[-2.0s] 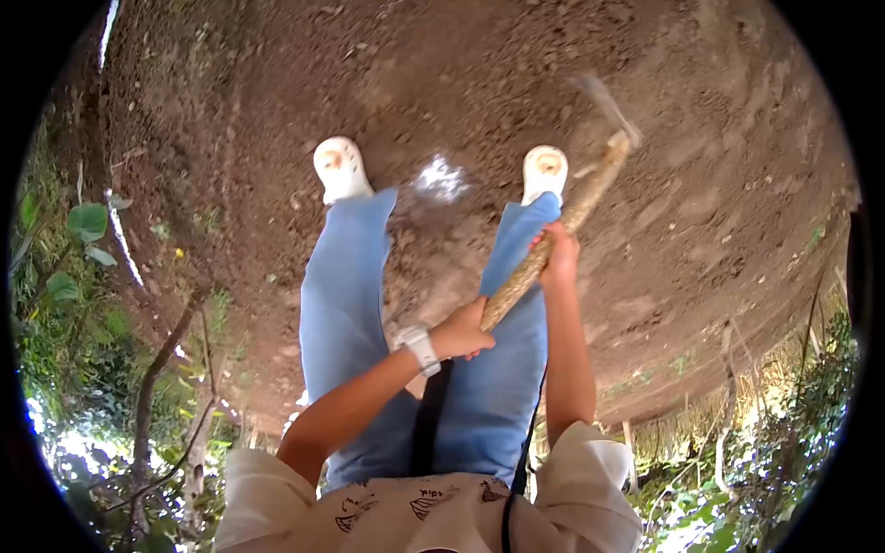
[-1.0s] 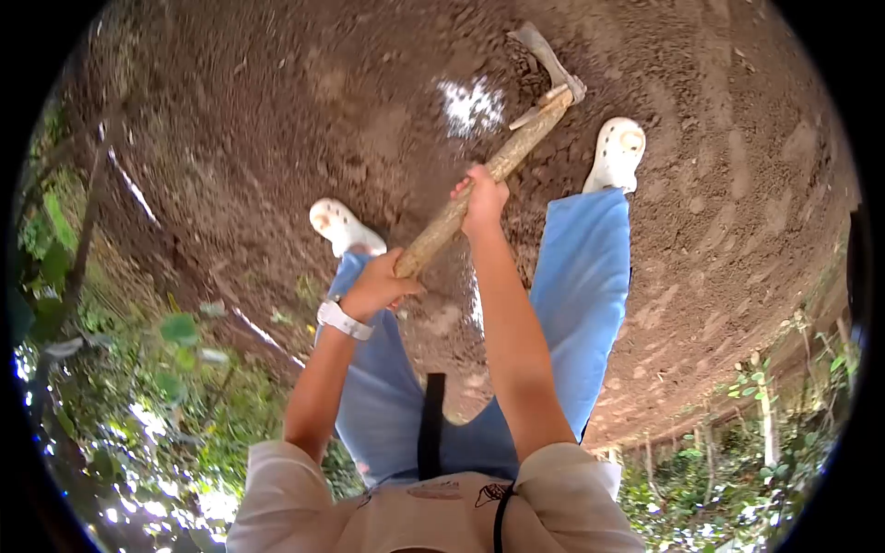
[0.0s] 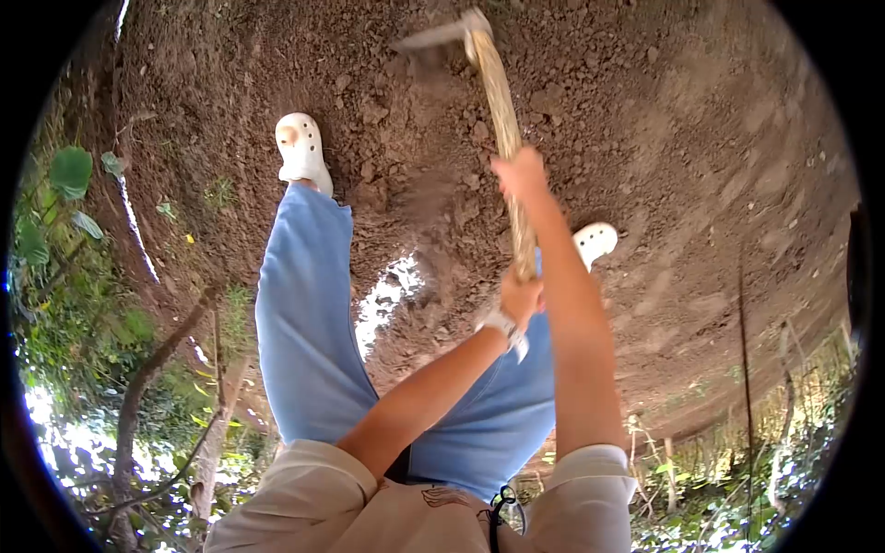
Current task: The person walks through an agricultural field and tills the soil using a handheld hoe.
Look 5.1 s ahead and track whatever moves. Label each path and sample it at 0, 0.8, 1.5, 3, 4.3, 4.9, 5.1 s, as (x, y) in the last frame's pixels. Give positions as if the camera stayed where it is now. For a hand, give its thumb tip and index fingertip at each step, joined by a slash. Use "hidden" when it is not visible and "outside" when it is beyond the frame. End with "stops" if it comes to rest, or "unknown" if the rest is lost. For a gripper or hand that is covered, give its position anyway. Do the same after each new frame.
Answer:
wooden-handled hoe: (506, 127) (563, 151) (509, 184) (535, 166) (516, 237) (524, 300) (544, 297)
left hand: (544, 275)/(537, 272) (522, 311)/(516, 302) (448, 323)/(444, 314) (421, 279)/(424, 264) (420, 348)/(418, 326) (443, 446)/(427, 421) (489, 466)/(469, 448)
right hand: (495, 165)/(508, 167) (535, 190)/(544, 194) (476, 207)/(484, 210) (510, 159)/(511, 165) (494, 230)/(492, 234) (498, 312)/(497, 312) (511, 333)/(511, 327)

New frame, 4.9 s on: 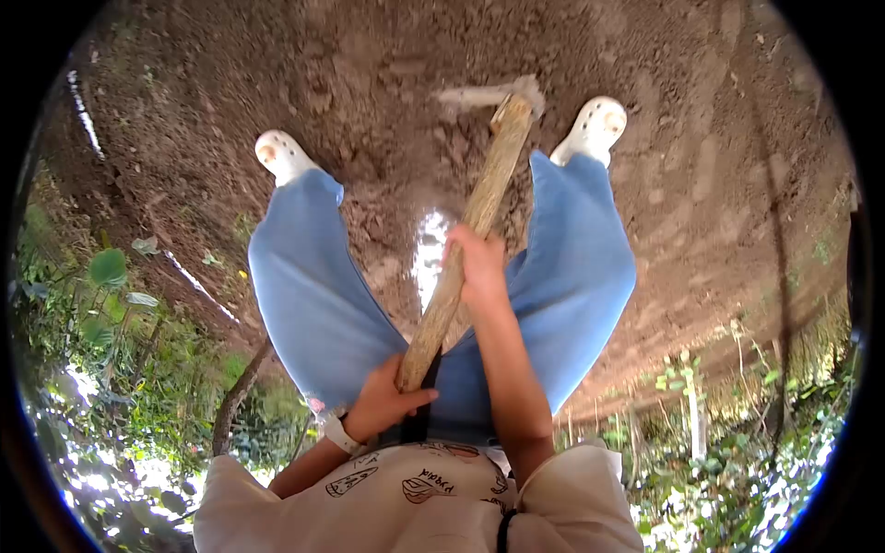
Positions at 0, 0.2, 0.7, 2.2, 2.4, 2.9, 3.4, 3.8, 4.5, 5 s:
wooden-handled hoe: (483, 207) (487, 194) (335, 215) (438, 101) (490, 85) (491, 77) (475, 204) (515, 233) (483, 264) (369, 311)
left hand: (435, 393)/(421, 368) (491, 412)/(470, 393) (471, 375)/(470, 371) (554, 238)/(541, 236) (592, 260)/(579, 255) (551, 287)/(537, 276) (454, 372)/(450, 355) (461, 348)/(452, 336) (403, 313)/(399, 303) (336, 364)/(329, 356)
right hand: (452, 229)/(456, 230) (453, 246)/(459, 240) (337, 277)/(368, 247) (444, 124)/(465, 142) (491, 120)/(513, 141) (494, 120)/(502, 148) (447, 260)/(460, 261) (469, 285)/(479, 268) (463, 258)/(462, 260) (348, 318)/(351, 319)

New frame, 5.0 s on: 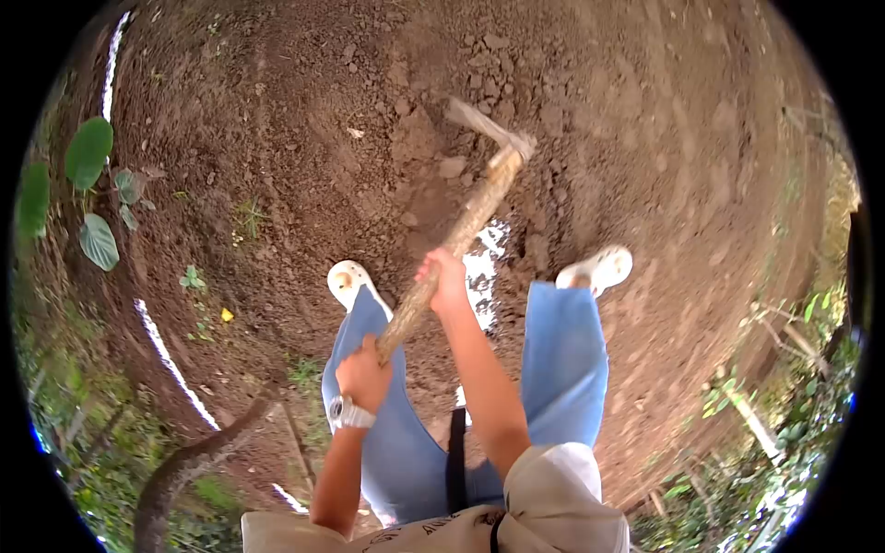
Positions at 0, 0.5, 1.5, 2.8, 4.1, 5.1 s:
wooden-handled hoe: (470, 221) (482, 195) (465, 310) (584, 285) (444, 388) (551, 373)
left hand: (391, 357)/(380, 342) (548, 282)/(534, 282) (405, 389)/(400, 381) (532, 378)/(526, 370) (514, 419)/(508, 414) (517, 448)/(508, 439)
right hand: (430, 247)/(433, 252) (484, 223)/(487, 226) (441, 317)/(444, 317) (564, 316)/(586, 302) (457, 401)/(450, 376) (526, 408)/(546, 392)

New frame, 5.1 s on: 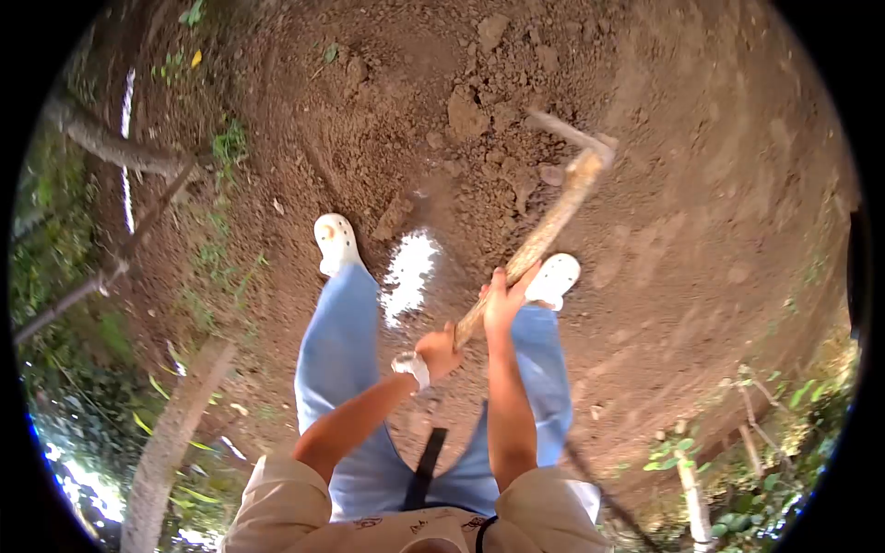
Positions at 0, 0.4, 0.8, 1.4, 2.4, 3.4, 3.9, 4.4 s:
wooden-handled hoe: (550, 224) (484, 240) (453, 218) (463, 222) (361, 271) (463, 322) (399, 335) (387, 299)
left hand: (456, 345)/(447, 324) (391, 310)/(388, 299) (357, 343)/(348, 330) (426, 353)/(412, 347) (426, 348)/(413, 352) (383, 378)/(380, 365) (324, 410)/(320, 400) (441, 371)/(440, 366)
right hand: (495, 267)/(533, 260) (439, 253)/(455, 261) (388, 265)/(416, 260) (433, 271)/(450, 262) (376, 302)/(376, 278) (426, 335)/(455, 333) (355, 364)/(388, 358) (404, 327)/(397, 300)

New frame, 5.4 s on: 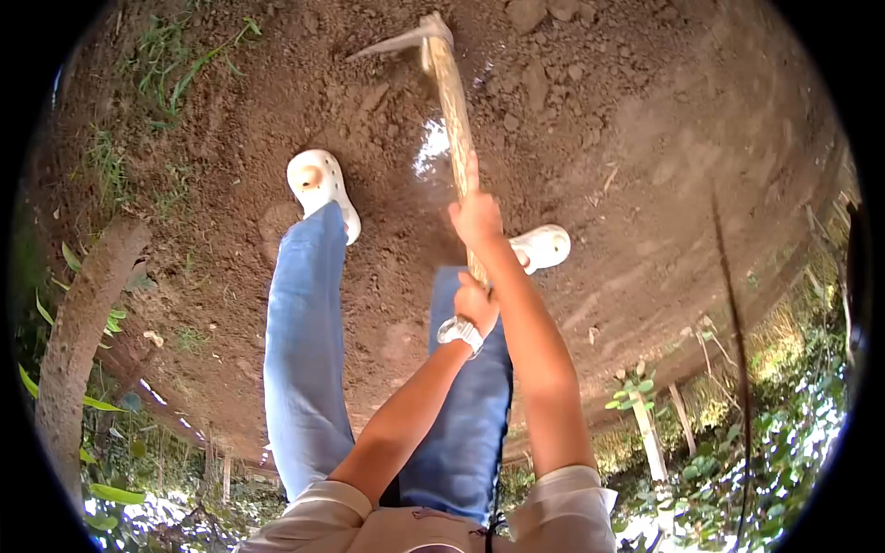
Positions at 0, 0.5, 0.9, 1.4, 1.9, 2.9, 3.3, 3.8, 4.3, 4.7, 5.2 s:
wooden-handled hoe: (459, 138) (485, 132) (465, 112) (511, 166) (467, 143) (562, 108) (496, 164) (515, 197) (620, 263) (580, 221) (506, 275)
left hand: (501, 288)/(474, 283) (512, 316)/(496, 300) (509, 278)/(503, 267) (528, 350)/(521, 332) (504, 307)/(496, 293) (491, 226)/(478, 206) (438, 317)/(422, 303) (445, 362)/(431, 347) (488, 353)/(486, 334) (496, 329)/(483, 317) (370, 383)/(357, 372)
right hand: (455, 205)/(482, 156) (482, 212)/(520, 166) (455, 177)/(465, 192) (492, 252)/(499, 256) (456, 217)/(465, 224) (508, 143)/(508, 147) (446, 243)/(449, 241) (455, 291)/(461, 287) (535, 313)/(540, 304) (534, 261)/(531, 265) (414, 325)/(417, 326)

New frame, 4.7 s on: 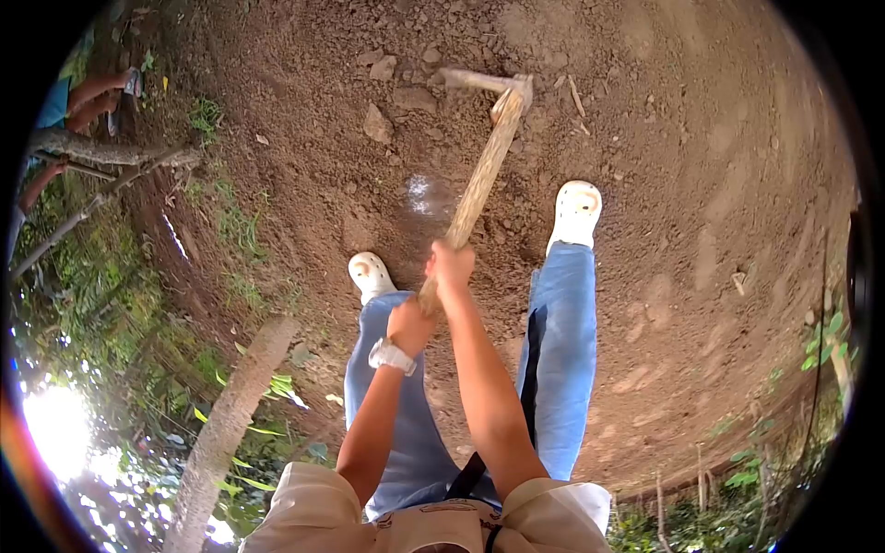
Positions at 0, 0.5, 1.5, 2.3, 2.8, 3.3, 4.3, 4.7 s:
wooden-handled hoe: (484, 177) (417, 268) (491, 282) (395, 270) (447, 216) (497, 218) (525, 274) (619, 305)
left hand: (428, 317)/(417, 310) (363, 375)/(356, 369) (432, 395)/(424, 389) (376, 384)/(368, 381) (544, 286)/(544, 293) (566, 356)/(554, 350) (478, 380)/(471, 365) (534, 380)/(537, 355)
right hand: (434, 245)/(437, 249) (366, 327)/(372, 328) (433, 349)/(444, 342) (364, 340)/(375, 335) (484, 264)/(495, 252) (518, 307)/(530, 299) (481, 331)/(506, 317) (545, 330)/(557, 317)

